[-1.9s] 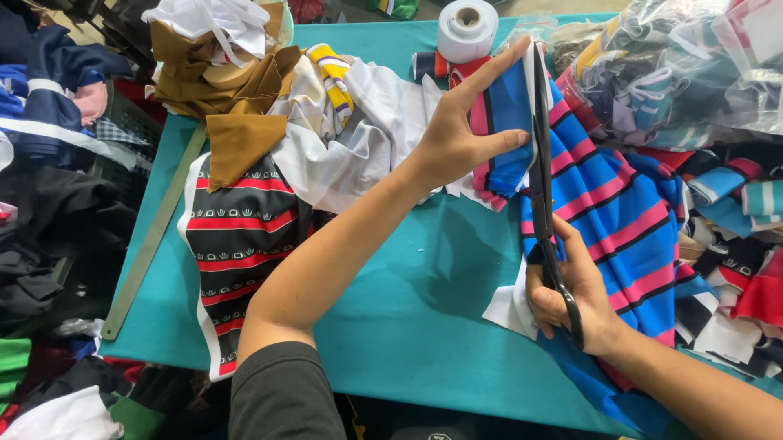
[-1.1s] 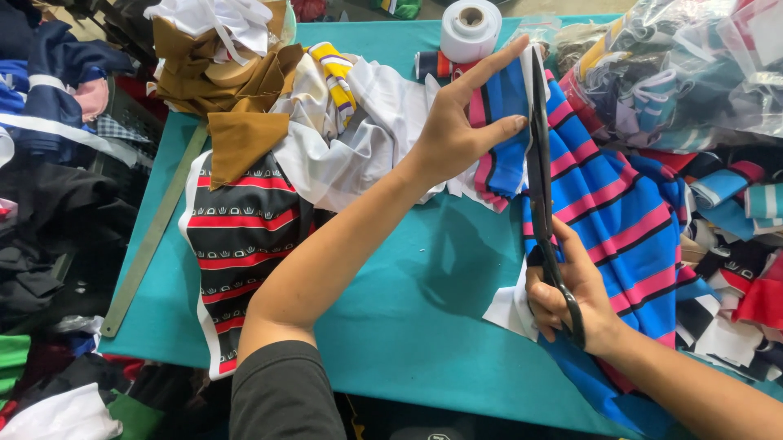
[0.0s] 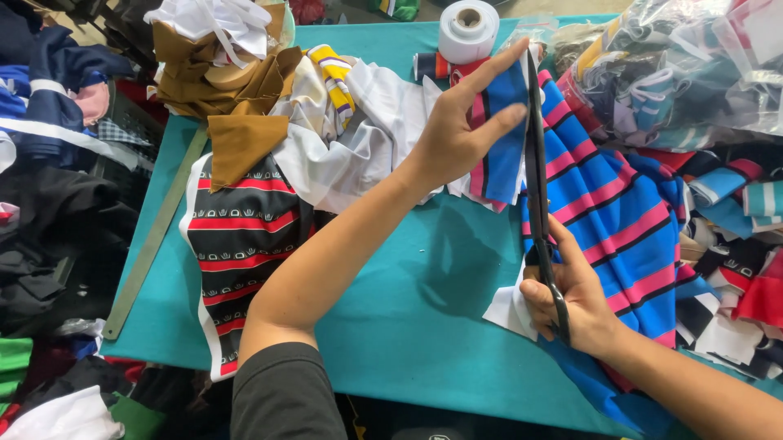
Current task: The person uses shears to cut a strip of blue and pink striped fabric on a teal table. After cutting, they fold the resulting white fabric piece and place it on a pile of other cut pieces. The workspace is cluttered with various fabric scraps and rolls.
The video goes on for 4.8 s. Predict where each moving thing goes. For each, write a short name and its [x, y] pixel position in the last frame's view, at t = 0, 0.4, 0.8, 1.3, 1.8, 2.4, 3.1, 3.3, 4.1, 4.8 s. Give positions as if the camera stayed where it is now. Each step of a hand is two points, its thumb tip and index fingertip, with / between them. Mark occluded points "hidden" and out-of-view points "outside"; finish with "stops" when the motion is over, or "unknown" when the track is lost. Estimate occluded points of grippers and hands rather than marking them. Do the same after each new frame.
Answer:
blue and pink striped fabric strip: [500, 137] [498, 135] [499, 119] [501, 122] [495, 136] [500, 123] [503, 125] [501, 121] [503, 121] [495, 136]
left hand: [522, 109]/[522, 44] [514, 103]/[513, 43] [524, 120]/[521, 39] [530, 132]/[521, 39] [519, 111]/[519, 43] [533, 136]/[525, 39] [534, 141]/[524, 43] [531, 130]/[526, 42] [537, 134]/[526, 43] [518, 105]/[521, 44]

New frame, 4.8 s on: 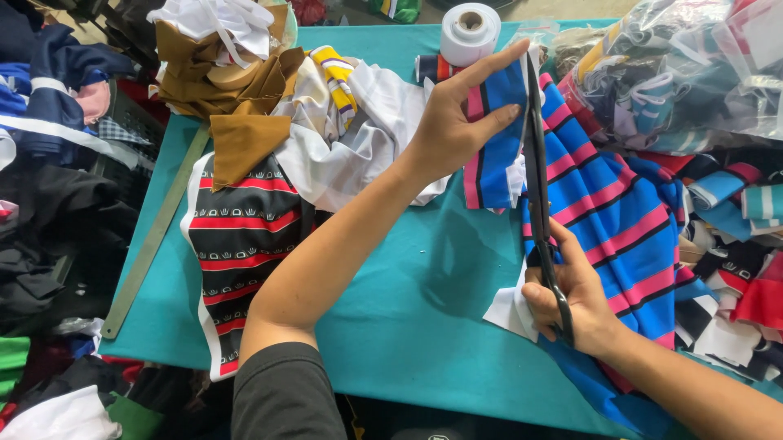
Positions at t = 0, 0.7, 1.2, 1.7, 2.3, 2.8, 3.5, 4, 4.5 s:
blue and pink striped fabric strip: [497, 137] [506, 124] [506, 121] [503, 120] [506, 126] [505, 125] [503, 119] [509, 126] [509, 126]
left hand: [520, 107]/[523, 47] [538, 141]/[529, 42] [535, 137]/[532, 46] [531, 131]/[527, 43] [539, 142]/[530, 46] [539, 142]/[527, 44] [527, 126]/[528, 45] [542, 143]/[529, 47] [540, 142]/[527, 46]

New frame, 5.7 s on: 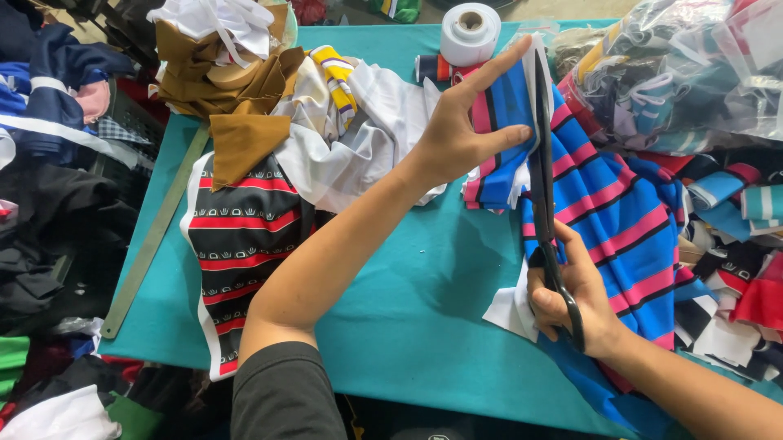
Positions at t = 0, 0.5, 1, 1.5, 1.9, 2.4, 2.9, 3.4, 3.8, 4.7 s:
blue and pink striped fabric strip: [504, 120] [505, 123] [505, 123] [506, 124] [498, 138] [508, 121] [506, 136] [508, 123] stops
left hand: [532, 131]/[525, 42] [532, 137]/[526, 45] [531, 136]/[524, 45] [534, 141]/[527, 45] [523, 115]/[522, 45] [539, 133]/[529, 45] [526, 110]/[526, 47] [537, 138]/[529, 46] [539, 141]/[529, 46] [534, 134]/[528, 48]

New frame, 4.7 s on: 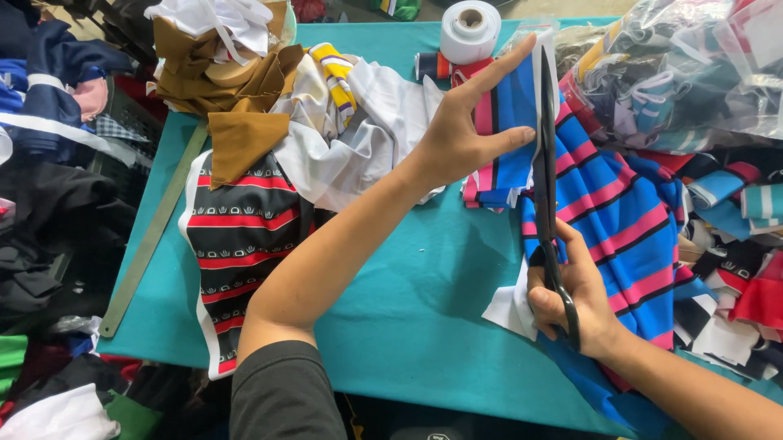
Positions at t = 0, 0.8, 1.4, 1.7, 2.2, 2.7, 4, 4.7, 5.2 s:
blue and pink striped fabric strip: [508, 121] [505, 133] [508, 122] [503, 136] [507, 122] [508, 124] [507, 142] [506, 146] [511, 149]
left hand: [534, 133]/[528, 45] [527, 119]/[526, 43] [536, 132]/[533, 47] [522, 111]/[524, 42] [531, 131]/[529, 43] [535, 136]/[530, 43] [518, 98]/[526, 93] [511, 88]/[531, 81] [520, 95]/[555, 94]
right hand: [535, 295]/[536, 219] [531, 292]/[535, 219] [521, 286]/[535, 214] [524, 285]/[533, 214] [535, 290]/[535, 219] [527, 289]/[536, 215] [529, 284]/[533, 217] [535, 295]/[535, 221] [525, 292]/[525, 228]

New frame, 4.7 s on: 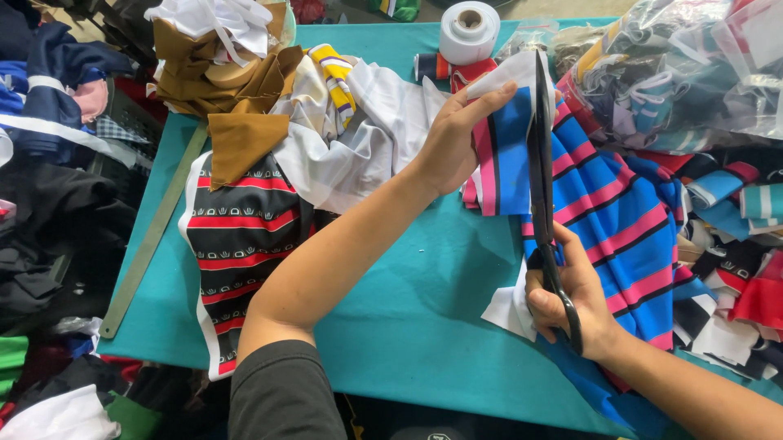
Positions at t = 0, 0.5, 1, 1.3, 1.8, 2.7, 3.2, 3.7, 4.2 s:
large black shears: [542, 211] [546, 213] [545, 213] [546, 213] [546, 215] [549, 216] [553, 215] [572, 184] [575, 174]
blue and pink striped fabric strip: [505, 147] [510, 150] [511, 151] [513, 151] [512, 155] [518, 160] [523, 169] [510, 191] [504, 201]
left hand: [510, 88]/[530, 82] [518, 96]/[554, 94] [524, 101]/[561, 103] [531, 108]/[552, 80] [526, 107]/[554, 107] [536, 124]/[566, 107] [547, 140]/[577, 122] [537, 162]/[538, 154] [535, 180]/[499, 174]
right hand: [534, 295]/[534, 221] [524, 292]/[524, 229] [521, 292]/[523, 230] [519, 289]/[524, 228] [527, 300]/[523, 233] [518, 292]/[522, 241] [521, 286]/[524, 242] [543, 249]/[566, 166] [581, 236]/[595, 167]

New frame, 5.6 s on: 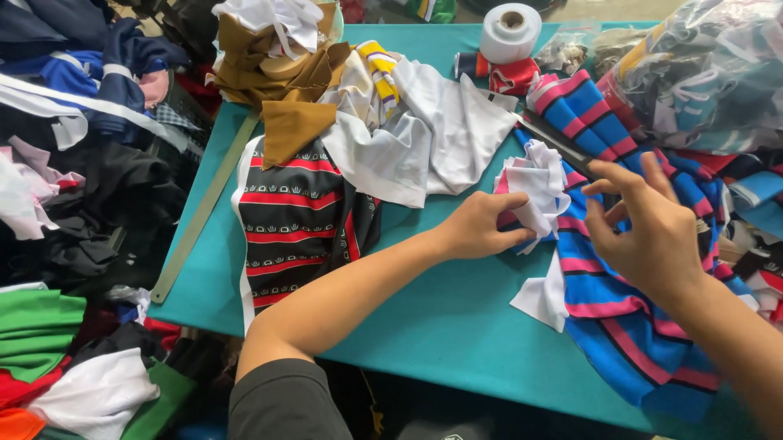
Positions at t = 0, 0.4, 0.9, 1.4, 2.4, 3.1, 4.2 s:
blue and pink striped fabric strip: [524, 198] [527, 195] [526, 185] [518, 198] [507, 184] stops
narrow white fabric strip: [547, 208] [547, 210] [559, 269] [543, 233] [543, 224] [539, 253] [546, 249]
left hand: [531, 237]/[521, 221] [535, 231]/[533, 219] [554, 267]/[556, 269] [474, 175]/[503, 155] [537, 252]/[546, 245] [554, 261]/[561, 217] [552, 251]/[555, 252]
right hand: [595, 200]/[595, 168] [597, 215]/[565, 200] [543, 270]/[518, 218] [567, 218]/[554, 205] [558, 216]/[553, 210] [537, 256]/[523, 244] [534, 273]/[526, 242]

